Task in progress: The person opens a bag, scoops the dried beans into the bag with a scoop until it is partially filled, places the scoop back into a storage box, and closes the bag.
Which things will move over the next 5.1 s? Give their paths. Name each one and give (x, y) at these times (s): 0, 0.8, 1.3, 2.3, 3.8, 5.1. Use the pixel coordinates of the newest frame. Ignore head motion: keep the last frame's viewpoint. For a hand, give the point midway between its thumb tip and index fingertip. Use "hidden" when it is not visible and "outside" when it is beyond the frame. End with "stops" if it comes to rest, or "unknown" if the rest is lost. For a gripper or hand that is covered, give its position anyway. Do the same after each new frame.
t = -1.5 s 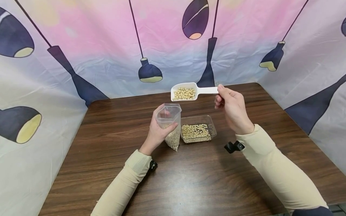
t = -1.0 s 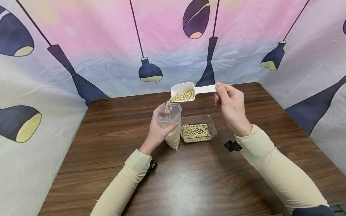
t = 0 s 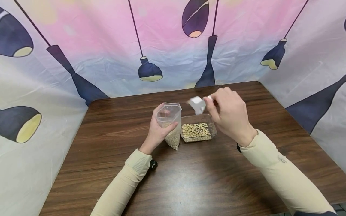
white plastic scoop: (199, 105) (210, 125) (205, 127) (203, 125) (190, 93) (207, 120)
right hand: (204, 100) (212, 115) (212, 118) (217, 123) (212, 92) (207, 111)

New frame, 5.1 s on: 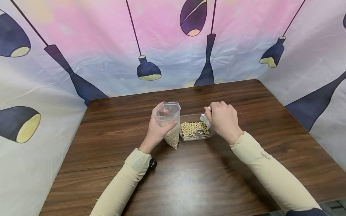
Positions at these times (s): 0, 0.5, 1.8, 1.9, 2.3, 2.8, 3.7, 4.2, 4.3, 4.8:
white plastic scoop: (205, 119) (202, 119) (200, 117) (201, 114) (201, 96) (188, 94) (200, 117) (206, 123) stops
right hand: (206, 110) (208, 108) (214, 116) (216, 113) (220, 97) (209, 93) (198, 109) (205, 112) (207, 112) (211, 114)

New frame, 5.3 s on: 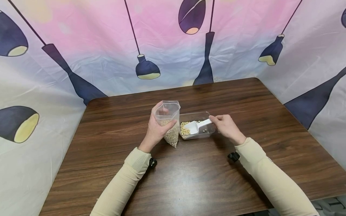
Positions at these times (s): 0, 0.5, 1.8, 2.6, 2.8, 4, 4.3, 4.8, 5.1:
white plastic scoop: (196, 126) (197, 123) (188, 93) (202, 113) (202, 114) (193, 124) (196, 124) (202, 109) (199, 95)
right hand: (208, 122) (211, 120) (209, 91) (203, 106) (203, 110) (205, 115) (209, 118) (217, 107) (219, 96)

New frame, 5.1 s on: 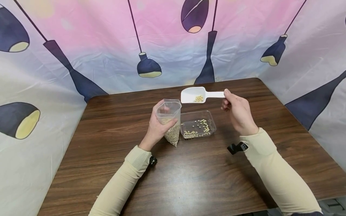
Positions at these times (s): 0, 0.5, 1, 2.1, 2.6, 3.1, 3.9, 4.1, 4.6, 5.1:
white plastic scoop: (201, 95) (186, 97) (200, 116) (195, 125) (198, 124) (202, 114) (187, 94) (184, 96) (205, 118) (200, 117)
right hand: (221, 96) (200, 96) (200, 111) (207, 118) (211, 121) (217, 113) (206, 93) (199, 97) (206, 108) (208, 107)

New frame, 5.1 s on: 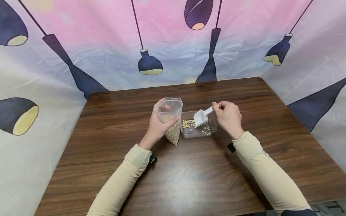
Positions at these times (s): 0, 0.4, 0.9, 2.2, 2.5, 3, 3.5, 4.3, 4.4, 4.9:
white plastic scoop: (202, 116) (194, 120) (196, 126) (191, 96) (186, 101) (207, 119) (198, 132) stops
clear zip bag of beans: (171, 121) (171, 121) (171, 122) (171, 122) (170, 122) (171, 122) (171, 122) (161, 120) (160, 123) (160, 123)
left hand: (166, 109) (166, 109) (166, 109) (166, 110) (165, 110) (159, 98) (164, 101) (131, 109) (134, 111) (139, 117)
right hand: (210, 106) (206, 113) (211, 121) (210, 91) (205, 94) (220, 113) (208, 105) (169, 107) stops

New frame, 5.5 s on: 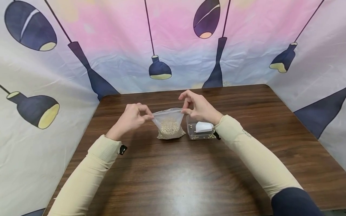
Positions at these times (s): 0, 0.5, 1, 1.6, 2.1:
left hand: (148, 118) (152, 118) (156, 117) stops
right hand: (176, 107) (174, 113) (168, 114) (162, 116) (167, 115)

